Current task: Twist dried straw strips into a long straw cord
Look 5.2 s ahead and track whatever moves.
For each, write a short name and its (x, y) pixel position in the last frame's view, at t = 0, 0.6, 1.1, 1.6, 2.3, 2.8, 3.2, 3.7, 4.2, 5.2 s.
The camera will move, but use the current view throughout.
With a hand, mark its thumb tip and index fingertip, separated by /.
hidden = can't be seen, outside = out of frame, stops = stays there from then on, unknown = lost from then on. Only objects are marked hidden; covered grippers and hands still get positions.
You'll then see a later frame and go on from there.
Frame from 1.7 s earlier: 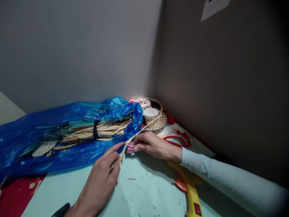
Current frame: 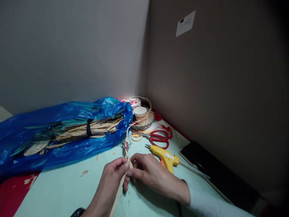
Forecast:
twisted straw cord: (126, 143) (127, 144) (128, 147) (128, 144) (125, 151) (126, 154) (128, 153) (128, 149) (128, 150) (129, 155)
left hand: (145, 160)/(143, 168) (146, 163)/(146, 170) (149, 168)/(147, 175) (151, 157)/(147, 167) (144, 163)/(144, 170) (144, 166)/(145, 169) (145, 166)/(143, 170) (147, 162)/(145, 169) (148, 161)/(145, 169) (143, 165)/(148, 168)
right hand: (143, 166)/(145, 169) (147, 163)/(145, 171) (145, 161)/(145, 168) (147, 160)/(147, 168) (150, 165)/(153, 171) (114, 127)/(115, 129) (113, 126)/(114, 126) (122, 121)/(123, 122) (124, 122)/(124, 123) (112, 121)/(108, 119)

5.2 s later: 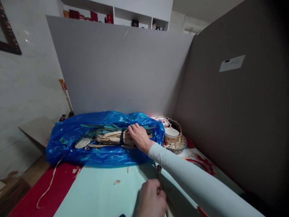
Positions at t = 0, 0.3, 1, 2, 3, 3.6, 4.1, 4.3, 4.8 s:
twisted straw cord: (159, 174) (159, 174) (160, 167) (158, 166) (162, 167) (162, 170) (166, 160) stops
wide dried straw strip: hidden hidden hidden (171, 159) outside outside outside outside outside
left hand: (175, 192)/(181, 199) (175, 191)/(182, 198) (177, 191)/(180, 199) (178, 186)/(180, 196) (181, 188)/(175, 199) (181, 190)/(172, 186) (186, 196)/(182, 196) (186, 197)/(182, 202) (186, 196)/(181, 202)
right hand: (146, 133)/(143, 130) (145, 134)/(144, 134) (157, 134)/(156, 136) (215, 173)/(216, 178) (199, 190)/(209, 197) (194, 194)/(190, 174) (184, 188)/(183, 181) (184, 191)/(183, 182) (188, 200)/(185, 198)

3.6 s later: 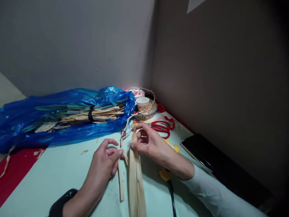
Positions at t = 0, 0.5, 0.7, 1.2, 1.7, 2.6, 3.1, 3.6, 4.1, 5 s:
twisted straw cord: (122, 135) (127, 126) (128, 126) (128, 126) (129, 125) (129, 126) (128, 128) (123, 136) (124, 133) (127, 129)
wide dried straw strip: (136, 175) (139, 178) (135, 178) (138, 181) (136, 176) (134, 179) (132, 179) (177, 154) (186, 148) (186, 148)
narrow dried straw strip: hidden hidden hidden hidden hidden hidden hidden (139, 168) (131, 180) (141, 170)
left hand: (138, 147)/(134, 146) (143, 149)/(142, 151) (143, 151)/(141, 155) (143, 150)/(140, 155) (144, 153)/(141, 158) (142, 156)/(140, 159) (141, 155)/(140, 160) (144, 153)/(141, 160) (144, 152)/(140, 158) (141, 147)/(140, 145)
right hand: (145, 146)/(145, 133) (142, 145)/(142, 140) (141, 146)/(142, 141) (145, 152)/(144, 151) (143, 151)/(144, 149) (144, 153)/(143, 147) (142, 156)/(142, 148) (201, 128)/(194, 119) (152, 134)/(150, 136) (146, 142)/(147, 149)

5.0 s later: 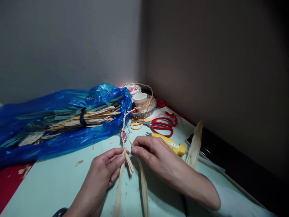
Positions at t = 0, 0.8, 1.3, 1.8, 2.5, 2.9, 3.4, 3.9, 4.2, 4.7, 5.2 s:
twisted straw cord: (122, 134) (122, 134) (121, 135) (122, 136) (123, 139) (124, 137) (122, 137) (120, 138) stops
narrow dried straw strip: (144, 184) (171, 201) hidden hidden (158, 203) (154, 200) (149, 201) (162, 195) (164, 196) (171, 197) hidden
left hand: (141, 153)/(139, 150) (141, 155)/(139, 153) (135, 154)/(132, 149) (138, 157)/(135, 149) (141, 159)/(138, 164) (142, 158)/(140, 159) (137, 156)/(135, 160) (136, 171)/(142, 163) (136, 169)/(140, 166) (138, 156)/(140, 167) (139, 157)/(136, 166)
right hand: (146, 148)/(148, 156) (145, 153)/(144, 153) (144, 150)/(143, 158) (145, 158)/(141, 159) (138, 156)/(138, 165) (140, 154)/(139, 162) (144, 156)/(144, 161) (138, 156)/(138, 160) (140, 157)/(139, 163) (143, 155)/(142, 166) (147, 156)/(146, 160)

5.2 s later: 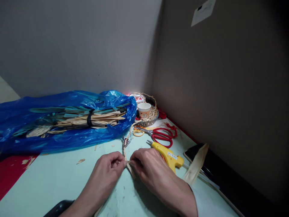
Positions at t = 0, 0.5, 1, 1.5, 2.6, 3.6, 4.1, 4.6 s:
left hand: (139, 161)/(136, 169) (140, 163)/(138, 170) (142, 159)/(139, 165) (141, 161)/(140, 164) (140, 163)/(138, 170) (142, 180)/(146, 183) (146, 161)/(142, 166) (144, 160)/(140, 168)
right hand: (148, 161)/(146, 166) (145, 168)/(142, 171) (140, 177)/(138, 174) (140, 163)/(142, 168) (142, 161)/(141, 166) (142, 164)/(142, 166) (142, 161)/(140, 166) (146, 163)/(145, 170)

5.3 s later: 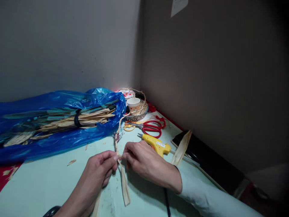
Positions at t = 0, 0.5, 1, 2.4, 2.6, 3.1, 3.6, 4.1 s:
wide dried straw strip: (182, 148) (182, 148) (174, 161) (138, 186) (134, 184) (134, 184) (134, 182) (131, 183)
right hand: (139, 154)/(141, 162) (183, 118)/(182, 124) (198, 134)/(199, 141) (135, 150)/(136, 154) (135, 151)/(134, 155) (139, 157)/(139, 160) (135, 153)/(137, 155) (136, 154)/(135, 157)

